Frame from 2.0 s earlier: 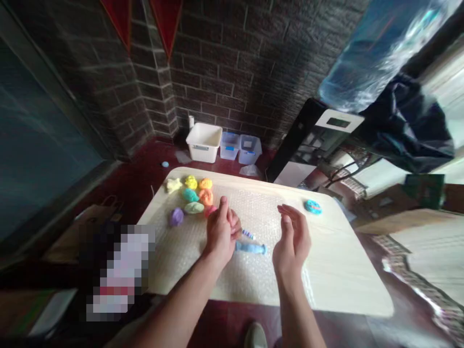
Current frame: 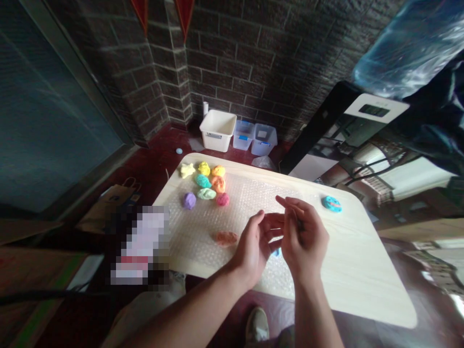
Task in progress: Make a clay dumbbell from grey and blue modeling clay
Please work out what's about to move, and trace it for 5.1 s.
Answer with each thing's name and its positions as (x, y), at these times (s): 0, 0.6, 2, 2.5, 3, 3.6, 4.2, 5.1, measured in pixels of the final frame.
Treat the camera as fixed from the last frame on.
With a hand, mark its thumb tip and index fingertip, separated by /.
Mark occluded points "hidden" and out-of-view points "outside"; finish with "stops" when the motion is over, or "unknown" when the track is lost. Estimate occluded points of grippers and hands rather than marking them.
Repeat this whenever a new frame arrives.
grey clay lump: hidden (317, 230) hidden hidden hidden (288, 222) hidden hidden
left hand: (265, 209)/(281, 217) (263, 270)/(264, 251) (238, 195)/(258, 205) (244, 187)/(240, 219) (251, 195)/(286, 213) (255, 204)/(263, 212) (244, 197)/(241, 221) (250, 195)/(240, 223)
right hand: (286, 209)/(285, 202) (325, 205)/(309, 218) (239, 233)/(234, 209) (300, 213)/(281, 203) (265, 220)/(257, 210) (313, 208)/(283, 221) (315, 213)/(286, 205) (292, 206)/(270, 209)

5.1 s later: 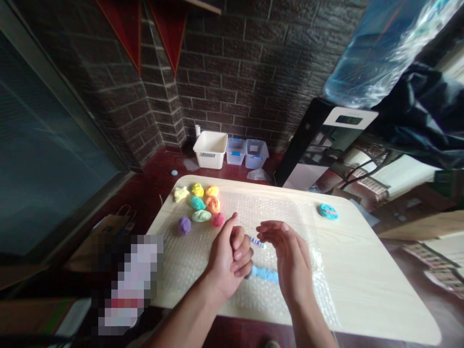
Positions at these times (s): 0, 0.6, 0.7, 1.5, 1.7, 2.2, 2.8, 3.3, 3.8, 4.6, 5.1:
grey clay lump: hidden hidden hidden hidden (238, 240) (241, 240) (245, 240) (257, 228) (266, 230) (262, 229) (267, 238)
left hand: (242, 215)/(234, 246) (255, 221)/(279, 251) (246, 220)/(268, 243) (246, 217)/(262, 229) (236, 212)/(246, 228) (245, 215)/(243, 237) (243, 216)/(256, 223) (266, 232)/(259, 219) (263, 226)/(268, 224) (267, 231)/(261, 220) (267, 231)/(271, 229)
right hand: (282, 222)/(263, 228) (269, 232)/(264, 244) (294, 226)/(287, 252) (272, 231)/(251, 230) (243, 249)/(235, 221) (286, 224)/(266, 225) (286, 224)/(266, 225) (270, 229)/(263, 218) (272, 234)/(265, 222) (262, 239)/(266, 225) (270, 234)/(266, 240)

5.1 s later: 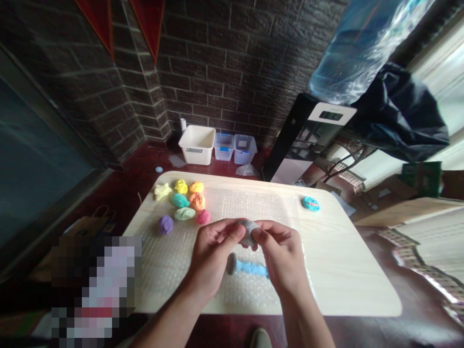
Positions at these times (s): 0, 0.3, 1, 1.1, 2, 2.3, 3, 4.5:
grey clay lump: (249, 233) (243, 225) (243, 233) (241, 229) (246, 225) (249, 231) (242, 235) (244, 223)
left hand: (247, 226)/(252, 224) (240, 218)/(244, 221) (244, 221)/(241, 230) (241, 218)/(238, 228) (250, 223)/(246, 225) (259, 236)/(253, 235) (248, 223)/(245, 227) (241, 219)/(237, 222)
right hand: (251, 228)/(247, 235) (246, 227)/(248, 220) (249, 233)/(256, 226) (248, 230)/(253, 224) (251, 225)/(248, 224) (249, 228)/(250, 229) (245, 228)/(248, 236) (255, 219)/(249, 228)

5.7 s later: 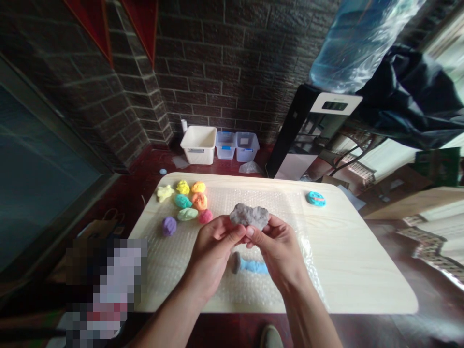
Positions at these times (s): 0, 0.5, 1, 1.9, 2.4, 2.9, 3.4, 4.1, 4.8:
grey clay lump: (249, 217) (241, 215) (242, 216) (238, 216) (240, 225) (250, 236) (248, 220) stops
left hand: (246, 222)/(243, 228) (246, 221)/(243, 221) (250, 228)/(247, 229) (246, 225)/(245, 224) (245, 223)/(244, 222) (248, 227)/(248, 231) (242, 221)/(234, 209) (248, 233)/(249, 221) (252, 227)/(249, 213)

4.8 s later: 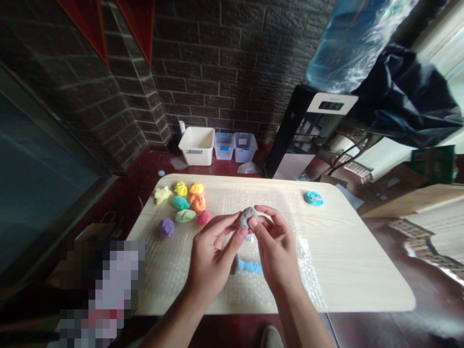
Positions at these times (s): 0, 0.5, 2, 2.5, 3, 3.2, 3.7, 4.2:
grey clay lump: (246, 217) (247, 227) (243, 232) (242, 222) (248, 223) (240, 222) (228, 222) (236, 229)
left hand: (248, 227)/(246, 213) (250, 230)/(245, 225) (244, 229)/(237, 221) (240, 221)/(229, 221) (252, 232)/(247, 226) (251, 232)/(238, 216) (241, 228)/(231, 212) (243, 237)/(243, 223)
right hand: (249, 220)/(253, 210) (251, 220)/(247, 226) (251, 224)/(248, 225) (239, 232)/(242, 222) (251, 221)/(249, 220) (245, 227)/(240, 216) (239, 246)/(229, 221) (236, 233)/(240, 213)

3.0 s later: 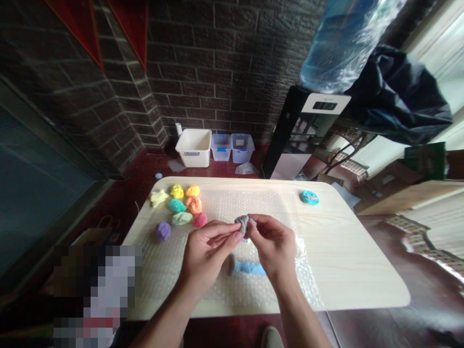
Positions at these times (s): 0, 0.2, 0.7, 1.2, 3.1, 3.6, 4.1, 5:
grey clay lump: (242, 224) (235, 224) (222, 224) (231, 231) hidden hidden hidden hidden
left hand: (246, 234)/(241, 227) (245, 233)/(232, 218) (236, 230)/(226, 214) (238, 239)/(238, 225) unknown
right hand: (245, 222)/(244, 221) (240, 229)/(235, 218) (234, 247)/(223, 223) (231, 235)/(235, 214) (184, 305)/(199, 223) (230, 242)/(233, 205) (259, 238)/(252, 201) (217, 245)/(212, 235)

